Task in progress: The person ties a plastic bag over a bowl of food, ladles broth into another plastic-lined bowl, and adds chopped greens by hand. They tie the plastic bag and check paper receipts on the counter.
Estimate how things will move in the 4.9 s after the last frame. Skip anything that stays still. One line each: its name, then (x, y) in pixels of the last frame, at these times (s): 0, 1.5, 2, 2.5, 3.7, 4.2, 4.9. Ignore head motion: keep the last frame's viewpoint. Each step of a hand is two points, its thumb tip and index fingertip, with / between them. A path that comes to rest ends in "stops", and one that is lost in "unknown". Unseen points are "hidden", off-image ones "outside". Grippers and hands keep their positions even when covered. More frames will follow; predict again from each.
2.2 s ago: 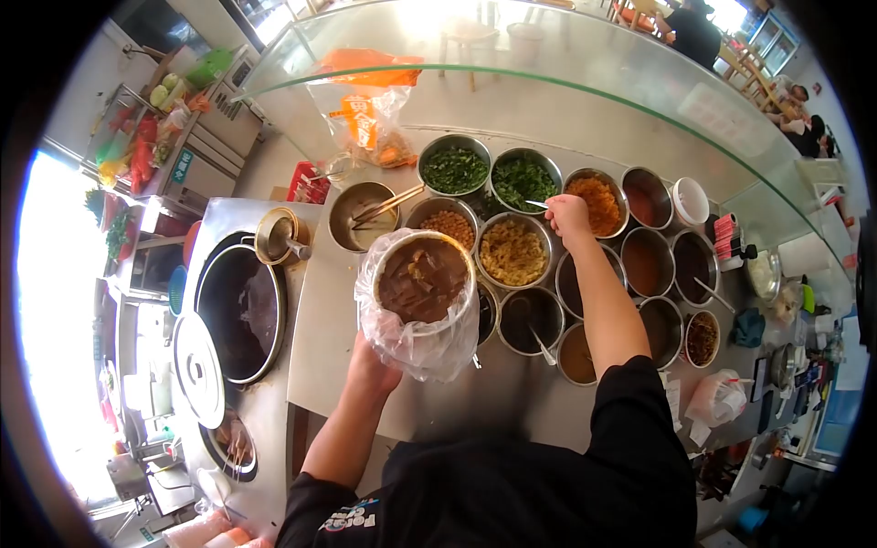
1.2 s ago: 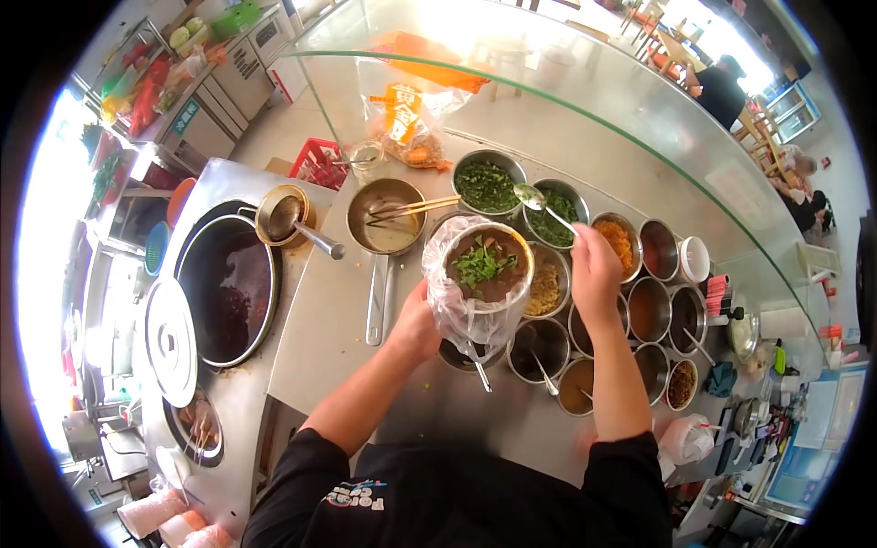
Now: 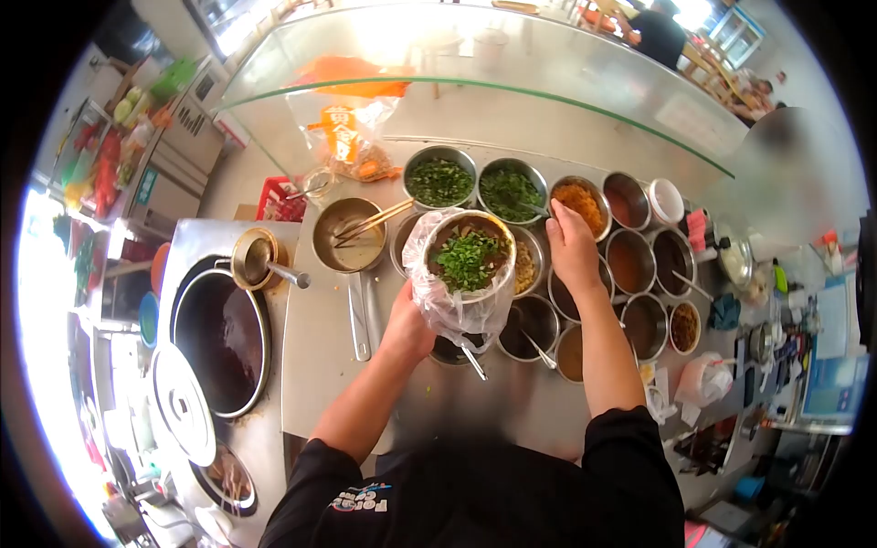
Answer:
bowl of soup in clear plastic bag: (467, 260) (509, 414) (471, 396) (492, 411) (462, 409) (589, 410) (637, 416)
left hand: (440, 283)/(441, 265) (519, 507)/(539, 453) (445, 450)/(447, 441) (450, 461)/(449, 452) (516, 523)/(531, 521) (716, 546)/(745, 529) (727, 470)/(739, 456)
right hand: (555, 219)/(559, 203) (576, 500)/(574, 487) (518, 449)/(520, 451) (562, 479)/(563, 470) (510, 459)/(506, 461) (652, 479)/(643, 479) (655, 439)/(664, 433)

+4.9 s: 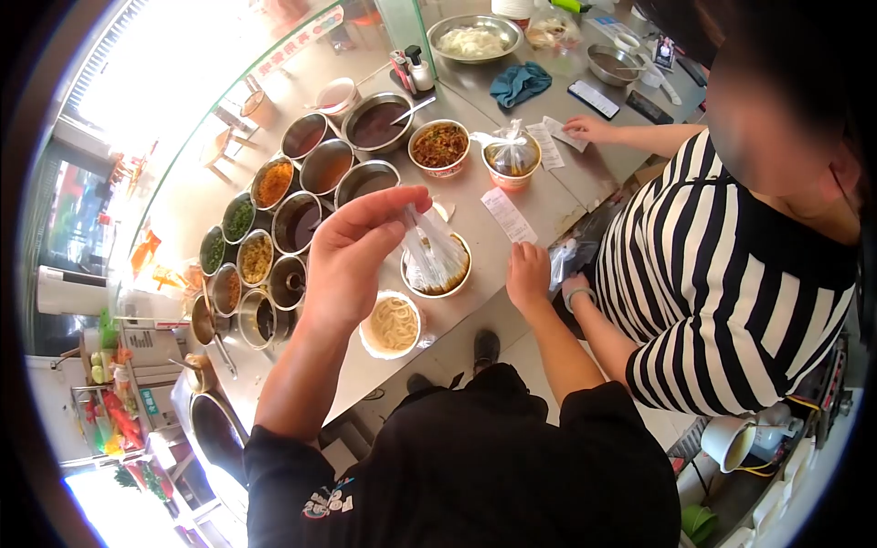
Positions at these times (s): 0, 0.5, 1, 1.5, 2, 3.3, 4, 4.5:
bowl of soup in clear plastic bag: (436, 260) (457, 223) (476, 206) stops
plastic-lined bowl of noodles: (392, 325) (392, 325) (392, 325) (392, 325) (383, 329) (324, 367) stops
long paper receipt: (508, 216) (552, 196) (551, 198) (551, 198) (551, 198) (549, 200) (449, 329) (397, 356)
left hand: (395, 231)/(412, 194) (437, 178)/(453, 147) (465, 156)/(477, 131) (429, 167)/(422, 137) (368, 383)/(370, 373) (328, 416)/(328, 416) (406, 372)/(410, 368) (374, 339)/(385, 328)
right hand: (513, 259)/(516, 245) (530, 234)/(536, 224) (527, 246)/(528, 232) (476, 279)/(477, 269) (411, 330)/(421, 339) (558, 203)/(561, 200) (457, 331)/(456, 324) (424, 371)/(426, 376)

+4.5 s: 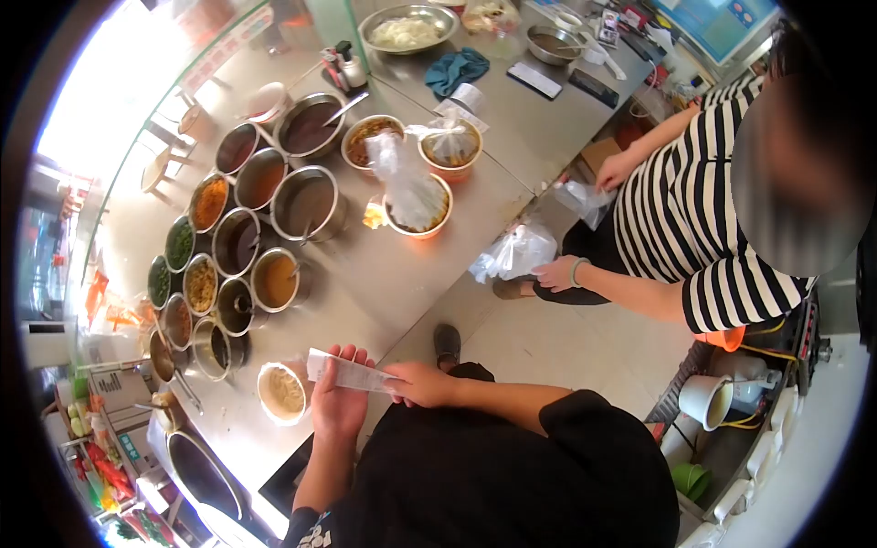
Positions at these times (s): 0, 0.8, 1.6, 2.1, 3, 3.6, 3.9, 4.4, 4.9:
long paper receipt: (354, 374) (356, 438) (363, 414) (347, 346) (354, 332) (381, 313) (396, 312) (383, 327) (375, 350)
left hand: (328, 360)/(337, 347) (329, 428)/(330, 422) (320, 403)/(322, 399) (380, 358)/(384, 347) (382, 366)/(385, 353) (398, 350)/(403, 342) (407, 350)/(413, 341) (397, 364)/(403, 356) (389, 384)/(395, 377)
right hand: (385, 386)/(387, 389) (384, 443)/(379, 441) (395, 409)/(385, 402) (386, 365)/(381, 364) (575, 198)/(581, 194) (616, 245)/(618, 256) (604, 243)/(611, 244) (567, 213)/(572, 205) (529, 248)/(520, 244)

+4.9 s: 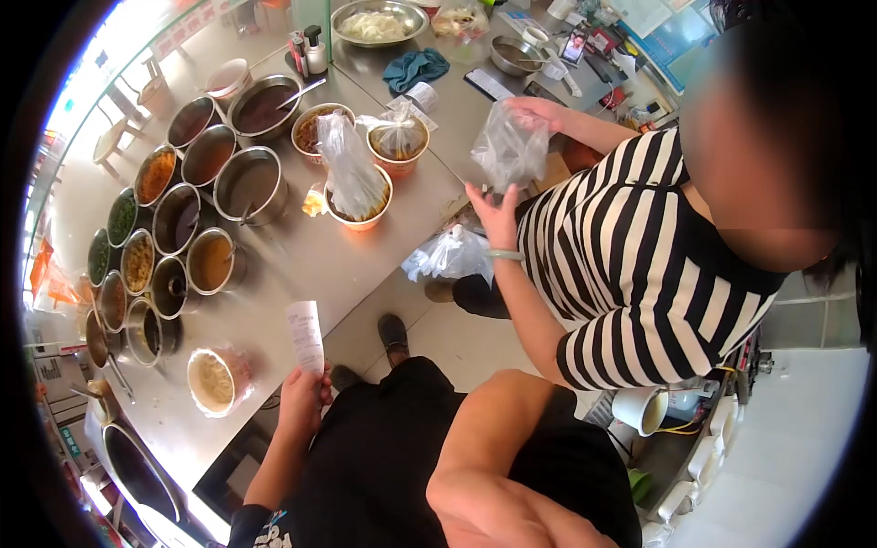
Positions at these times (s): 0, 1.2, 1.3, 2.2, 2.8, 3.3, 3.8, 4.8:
long paper receipt: (306, 337) (295, 362) (295, 363) (293, 359) stops
left hand: (319, 374)/(324, 366) (310, 398)/(316, 391) (310, 399)/(315, 391) (308, 395)/(313, 387) stops
right hand: (466, 238)/(457, 233) outside outside (460, 255)/(507, 193) (440, 190)/(454, 175) (438, 220)/(446, 210) (430, 258)/(432, 250) (472, 244)/(476, 236)

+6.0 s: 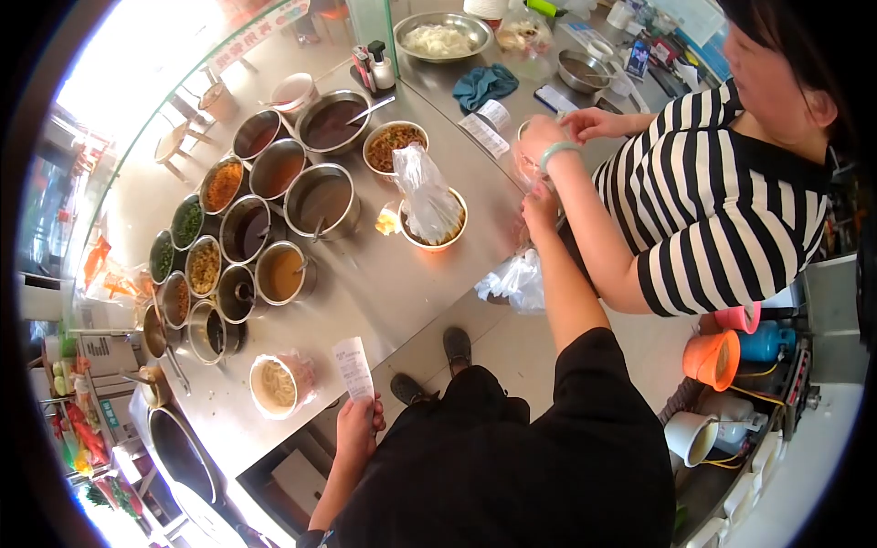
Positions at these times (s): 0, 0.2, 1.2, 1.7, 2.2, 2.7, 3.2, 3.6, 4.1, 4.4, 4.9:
right hand: (528, 194)/(535, 175) (527, 199)/(534, 183) (488, 296)/(488, 266) (488, 295)/(488, 264) (487, 297)/(487, 266) (489, 296)/(488, 266) (527, 188)/(531, 167) (533, 185)/(533, 172) (503, 264)/(505, 250) (508, 290)/(508, 277) (497, 295)/(496, 284)

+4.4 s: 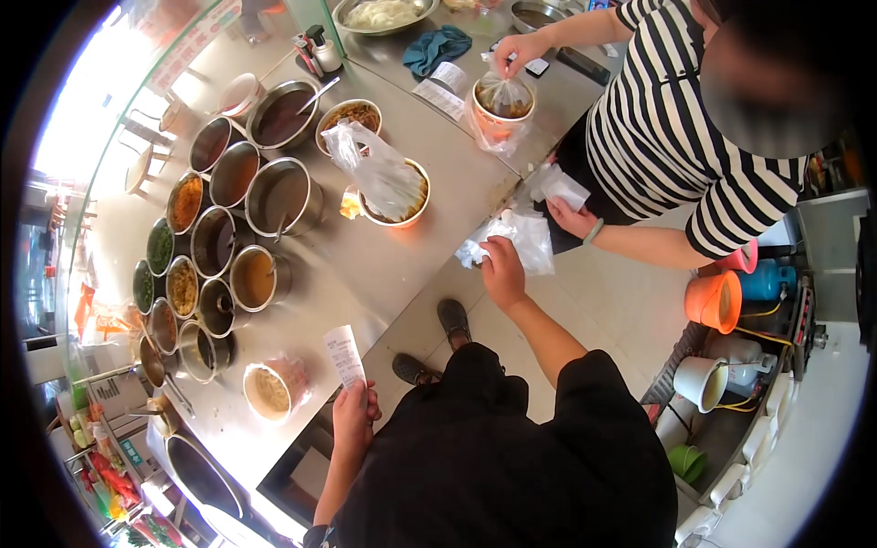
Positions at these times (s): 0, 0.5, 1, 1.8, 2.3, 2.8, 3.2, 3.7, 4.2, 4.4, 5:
long paper receipt: (340, 360) (340, 359) (339, 360) (340, 360) (334, 373) (341, 384) (348, 373) (343, 381) (341, 380) (337, 381) (335, 390)
blue printed plastic bag: hidden hidden hidden hidden hidden hidden (487, 256) (477, 252) (470, 265) hidden hidden
right hand: (488, 258)/(485, 244) (477, 264)/(474, 253) (472, 269)/(469, 259) (466, 298)/(463, 291) (438, 279)/(433, 267) (483, 257)/(482, 252) (501, 277)/(502, 277) (494, 273)/(495, 273) (475, 307)/(474, 304) (446, 341)/(445, 337) (341, 390)/(352, 389)

